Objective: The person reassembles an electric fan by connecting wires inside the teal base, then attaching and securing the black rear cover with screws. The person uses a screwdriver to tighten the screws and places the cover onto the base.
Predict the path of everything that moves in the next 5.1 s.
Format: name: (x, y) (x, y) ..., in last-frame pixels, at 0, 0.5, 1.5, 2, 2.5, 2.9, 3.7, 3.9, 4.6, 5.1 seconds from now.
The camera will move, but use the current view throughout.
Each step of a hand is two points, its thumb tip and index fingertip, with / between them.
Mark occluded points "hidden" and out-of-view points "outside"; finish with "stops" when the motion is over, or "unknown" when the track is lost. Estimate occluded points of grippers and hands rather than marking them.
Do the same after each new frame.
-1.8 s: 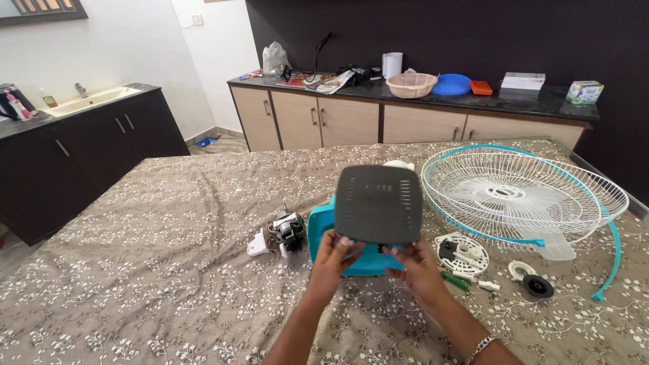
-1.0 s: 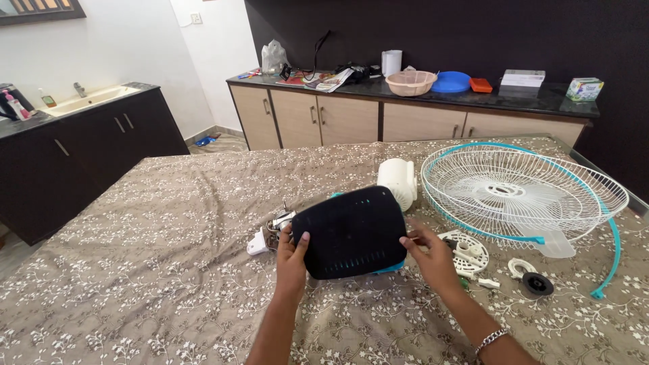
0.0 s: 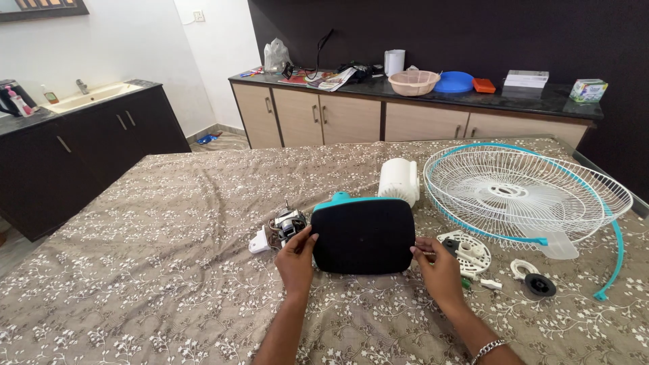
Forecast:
teal fan base: (351, 201) (351, 201) (350, 205) (351, 204) (350, 204) (346, 203) (332, 202) stops
left hand: (315, 236)/(310, 226) (313, 232)/(302, 217) (322, 234)/(315, 227) (324, 233)/(317, 232) (344, 255)/(320, 234) (344, 246)/(318, 233) (401, 226)/(381, 190) (402, 221)/(388, 191) (402, 219)/(385, 196) (402, 219)/(386, 196)
right hand: (413, 250)/(416, 241) (409, 250)/(413, 242) (398, 235)/(403, 223) (392, 234)/(407, 223) (393, 264)/(402, 239) (394, 257)/(401, 242) (434, 282)/(429, 276) (432, 281)/(433, 277) (433, 275)/(434, 269) (419, 256)/(416, 251)

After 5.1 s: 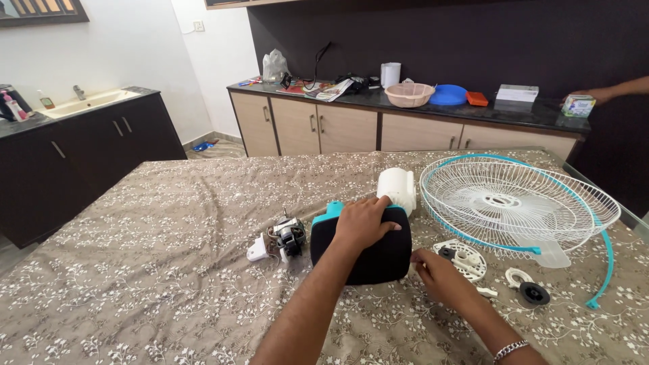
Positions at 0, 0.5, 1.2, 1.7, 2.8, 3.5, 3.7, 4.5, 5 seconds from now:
left hand: (400, 228)/(384, 205) (398, 232)/(392, 196) (331, 259)/(308, 239) (330, 255)/(308, 231) (330, 257)/(306, 235) (328, 257)/(306, 235) (328, 257)/(306, 235) (318, 230)/(317, 222) (323, 230)/(321, 228)
right hand: (416, 265)/(413, 261) (406, 265)/(419, 248) (406, 254)/(416, 242) (412, 246)/(415, 234) (411, 247)/(413, 235) (409, 247)/(411, 234) (411, 245)/(412, 234) (406, 245)/(412, 235) (400, 245)/(401, 244)

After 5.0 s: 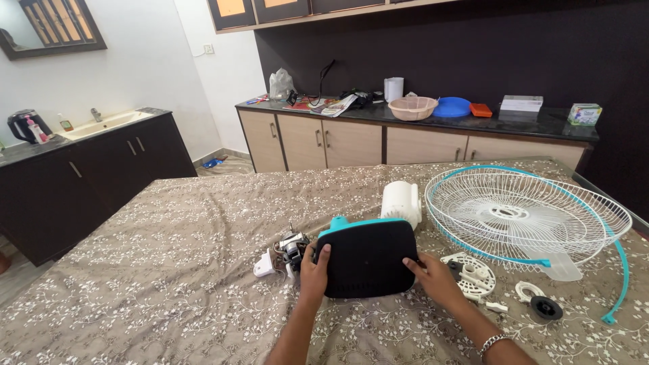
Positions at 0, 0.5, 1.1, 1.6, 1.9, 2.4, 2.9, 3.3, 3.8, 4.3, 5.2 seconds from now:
teal fan base: (348, 224) (346, 225) (348, 225) (349, 224) (349, 224) (346, 224) (349, 226) (348, 225) (348, 225) (347, 226) (335, 227)
left hand: (326, 245)/(325, 244) (317, 238)/(329, 239) (319, 240)/(324, 237) (314, 238)/(319, 235) (314, 238)/(321, 235) (322, 240)/(320, 237) (322, 239)/(322, 236) (346, 291)/(323, 260) (343, 284)/(322, 254) (347, 296)/(324, 261) (405, 236)/(382, 204)
right hand: (404, 260)/(406, 259) (403, 260)/(409, 257) (403, 259)/(407, 256) (409, 256)/(414, 247) (411, 255)/(415, 246) (408, 250)/(414, 239) (405, 252)/(407, 262) (402, 253)/(410, 265) (392, 275)/(399, 265) (395, 273)/(403, 270) (397, 275)/(405, 274)

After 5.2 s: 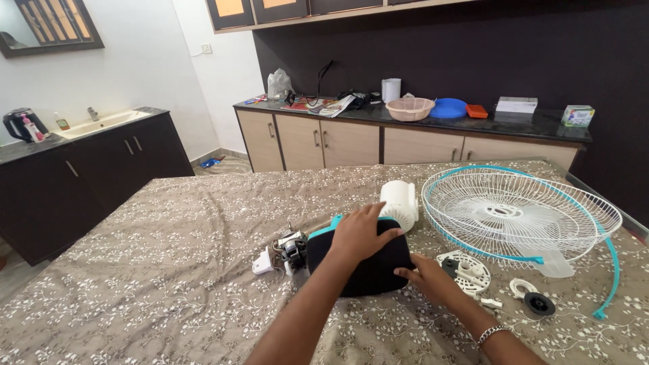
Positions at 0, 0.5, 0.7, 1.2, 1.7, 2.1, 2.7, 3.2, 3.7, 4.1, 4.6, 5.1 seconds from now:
green-handled screwdriver: hidden (439, 292) (439, 292) (439, 292) (439, 292) (439, 292) (439, 292) (451, 291) (448, 240) (417, 248) (418, 243) (410, 237)
left hand: (403, 233)/(381, 201) (398, 231)/(380, 219) (395, 228)/(387, 213) (389, 227)/(389, 213) (392, 227)/(391, 212) (391, 227)/(395, 217) (399, 228)/(388, 219) (396, 229)/(395, 223) stops
right hand: (395, 272)/(403, 271) (415, 257)/(413, 252) (419, 244)/(415, 240) (403, 231)/(398, 229) (400, 230)/(399, 229) (398, 229)/(398, 232) (423, 266)/(434, 266) (442, 293)/(449, 285) (446, 247)/(447, 237) (409, 255)/(413, 240) stops

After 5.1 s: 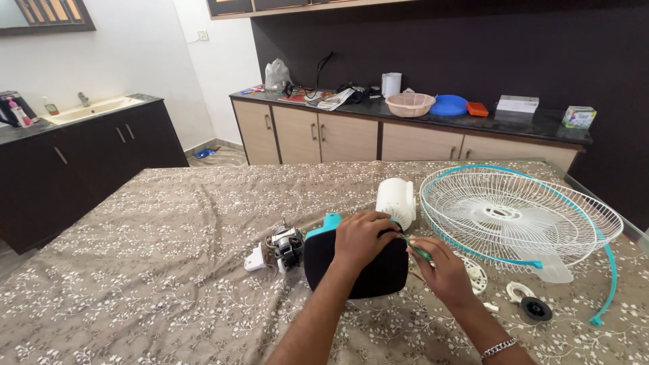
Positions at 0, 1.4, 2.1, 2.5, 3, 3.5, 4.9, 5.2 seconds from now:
green-handled screwdriver: (418, 250) (401, 235) stops
right hand: (411, 256)/(415, 243) (403, 263)/(394, 249) (403, 264)/(394, 253) (404, 266)/(394, 252) (407, 261)/(397, 251) (404, 261)/(394, 252) (406, 265)/(395, 254) (407, 256)/(397, 242)

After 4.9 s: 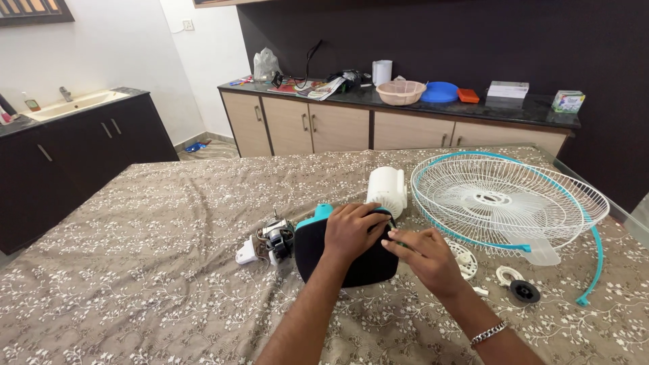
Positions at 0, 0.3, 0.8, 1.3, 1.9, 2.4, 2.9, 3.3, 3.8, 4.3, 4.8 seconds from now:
black base cover: (347, 252) (346, 251) (346, 252) (347, 254) (346, 249) (344, 266) (335, 268) (338, 268) stops
teal fan base: (320, 213) (320, 214) (319, 215) (320, 216) (327, 212) (329, 222) (321, 227) stops
green-handled screwdriver: (393, 228) (393, 226) (393, 228) (401, 233) (408, 281) (416, 291) (418, 289) (418, 291) (415, 293) (416, 295) (413, 282)
left hand: (384, 223)/(384, 217) (384, 223)/(383, 217) (382, 226)/(383, 219) (383, 228)/(384, 221) (318, 259)/(291, 250) (307, 273)/(296, 257) (311, 262)/(282, 245) (355, 252)/(344, 232) (365, 246)/(350, 229) stops
right hand: (398, 253)/(387, 243) (399, 244)/(389, 230) (392, 249)/(388, 237) (390, 239)/(396, 229) (404, 288)/(405, 279) (416, 300)/(405, 286) (424, 298)/(409, 288) (427, 300)/(414, 288) (419, 302)/(409, 292) (418, 303)/(411, 294) (416, 291)/(412, 285)

